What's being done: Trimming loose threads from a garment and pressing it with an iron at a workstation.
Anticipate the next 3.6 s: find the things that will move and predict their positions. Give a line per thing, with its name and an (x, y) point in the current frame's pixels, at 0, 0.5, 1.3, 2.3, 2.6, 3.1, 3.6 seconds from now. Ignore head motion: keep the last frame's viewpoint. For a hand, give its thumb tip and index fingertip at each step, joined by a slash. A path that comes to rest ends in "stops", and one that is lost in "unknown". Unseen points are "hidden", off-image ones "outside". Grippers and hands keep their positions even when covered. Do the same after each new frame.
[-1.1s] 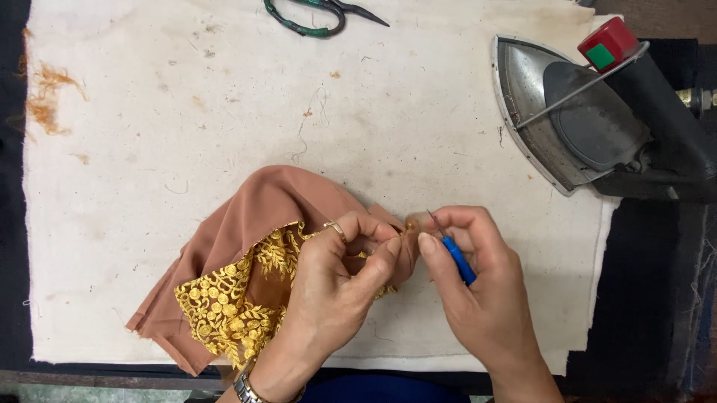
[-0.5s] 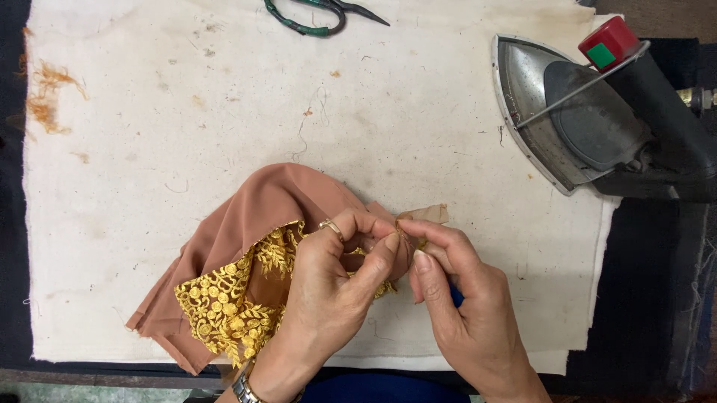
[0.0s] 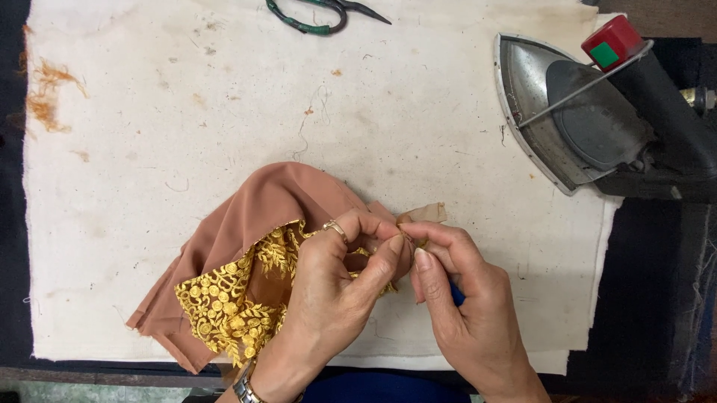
brown garment with gold embroidery: (260, 263) (265, 263) (260, 260) (294, 247) (292, 246) (282, 239) (305, 265)
blue seam ripper: (454, 290) (452, 288) (455, 253) hidden hidden outside outside
left hand: (399, 241)/(400, 250) (410, 247)/(406, 252) (396, 249)/(392, 262) (84, 148)/(96, 151) (103, 153)/(72, 135) (450, 211)/(425, 220) (366, 225)/(343, 223)
right hand: (419, 260)/(404, 230) (425, 251)/(411, 240) (418, 248)/(412, 248) (489, 160)/(482, 156) (449, 164)/(460, 167) (531, 191)/(526, 178) (518, 221)/(507, 212)

